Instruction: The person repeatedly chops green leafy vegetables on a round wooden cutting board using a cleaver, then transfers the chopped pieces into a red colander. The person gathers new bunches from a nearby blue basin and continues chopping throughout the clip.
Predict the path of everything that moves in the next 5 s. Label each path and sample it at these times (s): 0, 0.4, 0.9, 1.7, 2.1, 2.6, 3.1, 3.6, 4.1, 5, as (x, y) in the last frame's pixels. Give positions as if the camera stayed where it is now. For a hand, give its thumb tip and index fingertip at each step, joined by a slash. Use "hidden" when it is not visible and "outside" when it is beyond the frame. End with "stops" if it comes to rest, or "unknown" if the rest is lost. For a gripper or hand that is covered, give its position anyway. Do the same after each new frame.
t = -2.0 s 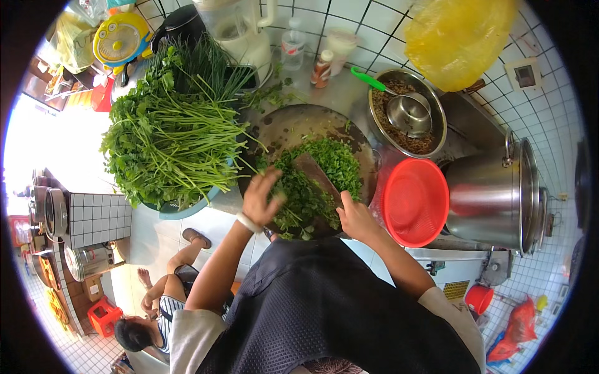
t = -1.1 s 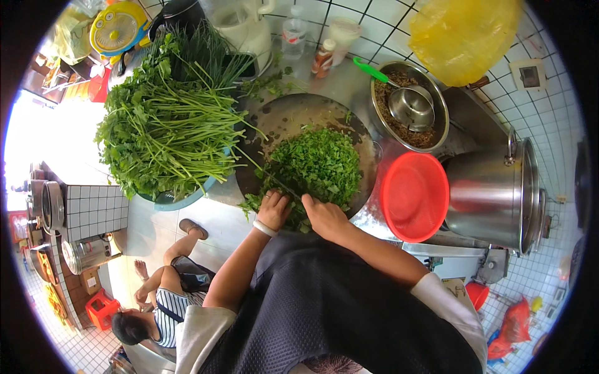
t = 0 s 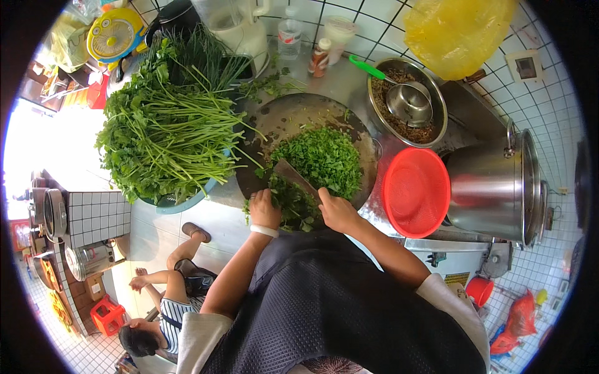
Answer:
cleaver with wooden handle: (298, 180) (296, 183) (286, 193) (301, 178) (288, 184) (286, 185) (277, 179) (288, 188) stops
left hand: (279, 204)/(271, 192) (286, 217)/(284, 205) (284, 215)/(288, 202) (286, 205)/(292, 194) (288, 203)/(292, 194) (287, 203)/(291, 194) (284, 209)/(287, 200) (286, 207)/(287, 201) (277, 216)/(279, 207) (280, 224)/(272, 211)
right hand: (321, 206)/(324, 197) (325, 210)/(324, 202) (321, 216)/(317, 206) (330, 204)/(327, 194) (317, 208)/(314, 200) (317, 206)/(314, 199) (312, 208)/(308, 199) (320, 209)/(318, 201) (320, 212)/(318, 204) (322, 215)/(319, 207)

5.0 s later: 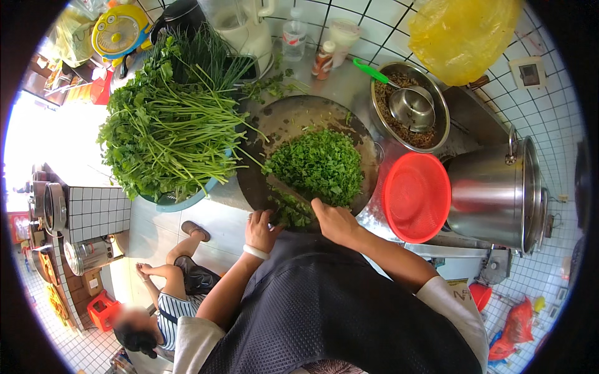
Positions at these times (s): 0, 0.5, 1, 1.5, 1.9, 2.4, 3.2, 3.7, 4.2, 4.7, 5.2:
cleaver with wooden handle: (290, 193) (291, 191) (282, 205) (375, 161) (367, 179) (368, 184) (378, 191) (306, 221) (313, 195) (298, 195) (286, 200)
left hand: (279, 225)/(271, 212) (285, 212)/(275, 208) (272, 228)/(260, 222) (305, 204)/(281, 178) (311, 209)/(292, 184) (315, 215)/(319, 213) (328, 213)/(329, 209) (252, 165)/(250, 162) (273, 202)/(271, 196) (271, 210)/(271, 203) (279, 216)/(268, 208)
right hand: (322, 217)/(319, 208) (322, 215)/(320, 207) (316, 222)/(312, 214) (374, 184)/(378, 175) (367, 208)/(374, 197) (373, 214)/(378, 203) (387, 219)/(389, 210) (336, 239)/(333, 228) (337, 218)/(337, 209) (325, 225)/(323, 217) (318, 225)/(315, 219)

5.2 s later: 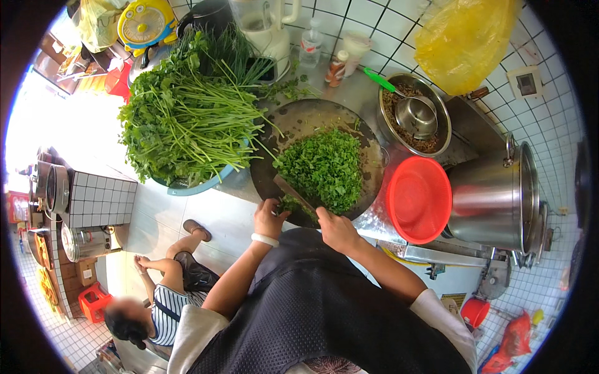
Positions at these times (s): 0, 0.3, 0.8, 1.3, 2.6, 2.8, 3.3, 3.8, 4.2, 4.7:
cleaver with wooden handle: (296, 195) (293, 196) (295, 196) (355, 166) (342, 192) (361, 196) (433, 212) (383, 166) (330, 147) (343, 168)
pile of chopped cilantro: (320, 169) (320, 169) (320, 169) (318, 170) (322, 163) (334, 166) (411, 190) (411, 195) stops
left hand: (287, 212)/(277, 203) (282, 214)/(275, 204) (280, 211)/(272, 192) (304, 203)/(281, 178) (349, 208)/(337, 184) (365, 211)/(354, 187) (426, 215)/(420, 190) (332, 184)/(319, 169) (316, 174)/(289, 150) (334, 174)/(330, 146)
right hand: (325, 221)/(323, 215) (322, 221)/(320, 215) (321, 219)/(322, 212) (365, 204)/(371, 196) (343, 222)/(345, 221) (358, 223)/(359, 220) (432, 229)/(434, 222) (391, 197)/(395, 185) (349, 177)/(350, 163) (347, 188)/(350, 178)

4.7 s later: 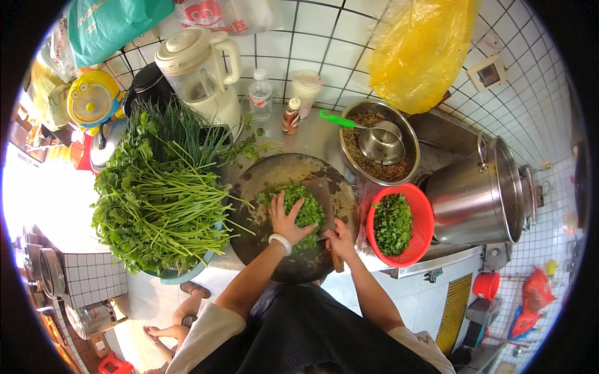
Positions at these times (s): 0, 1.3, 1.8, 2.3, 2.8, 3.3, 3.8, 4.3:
cleaver with wooden handle: (320, 213) (423, 217) (307, 195) (332, 238) (296, 227) (437, 229) (334, 216) (313, 216)
left hand: (312, 224)/(302, 200) (408, 231)/(391, 207) (278, 247)/(270, 241) (278, 229)/(265, 212) (308, 234)/(297, 217) (392, 249)/(400, 227) (149, 243)/(157, 213) (173, 212)/(200, 162)
right hand: (328, 232)/(329, 221) (423, 239)/(426, 228) (321, 199)/(314, 187) (348, 252)/(347, 242) (306, 263)/(307, 255) (438, 250)/(441, 240) (346, 240)/(344, 230) (335, 239)/(334, 228)

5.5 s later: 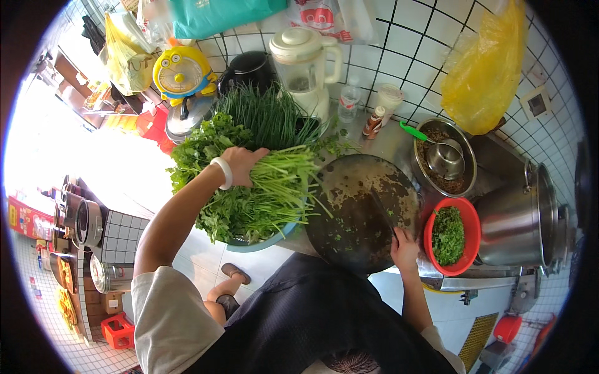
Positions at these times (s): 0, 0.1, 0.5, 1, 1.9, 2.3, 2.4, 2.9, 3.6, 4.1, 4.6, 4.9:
bunch of long-stemmed cilantro: (243, 166) (237, 162) (229, 155) (217, 147) (222, 145) (204, 145) (204, 147) (200, 145) (209, 151) (158, 141) (85, 93) (213, 133)
left hand: (248, 185)/(263, 150) (242, 178)/(254, 141) (234, 169)/(239, 130) (219, 158)/(210, 116) (226, 161)/(221, 124) (206, 157)/(203, 124) (205, 161)/(201, 128) (203, 157)/(198, 124) (214, 160)/(204, 132) (136, 130)/(135, 110) (79, 44)/(86, 13) (219, 110)/(217, 43)
right hand: (395, 239)/(396, 228) (390, 243)/(390, 231) (287, 231)/(279, 217) (258, 196)/(259, 184) (264, 145)/(272, 133) (274, 172)/(277, 161) (285, 172)/(287, 158) (249, 185)/(239, 161) (230, 177)/(233, 144) (247, 200)/(234, 166) (259, 201)/(249, 163) (386, 244)/(385, 225)

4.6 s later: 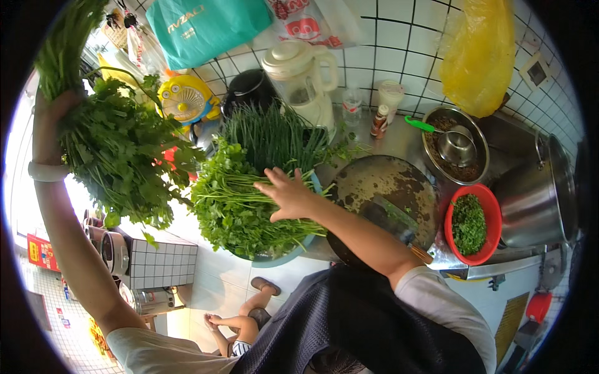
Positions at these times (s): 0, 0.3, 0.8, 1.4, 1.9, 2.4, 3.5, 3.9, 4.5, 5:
cleaver with wooden handle: (389, 218) (400, 216) (449, 248) (455, 231) (422, 206) (418, 196) (422, 199) (432, 194) (423, 195) (416, 195)
bunch of long-stemmed cilantro: (103, 131) (239, 154) (366, 211) (362, 221) (360, 230) stops
left hand: (86, 92)/(86, 61) (230, 137)/(218, 73) (394, 205)/(393, 179) (396, 228)/(377, 194) (391, 233)/(383, 209) (395, 224)/(384, 203) (396, 230)/(389, 209) (403, 227)/(392, 206) (401, 231)/(387, 204) (403, 228)/(390, 209)
right hand: (284, 211)/(270, 176) (412, 241)/(410, 222) (464, 274)/(462, 262) (463, 261)/(465, 257) (437, 232)/(439, 226) (429, 226)/(432, 221) (431, 225)/(431, 219) (438, 224)/(439, 218) (432, 223)/(436, 217) (430, 222)/(433, 216)

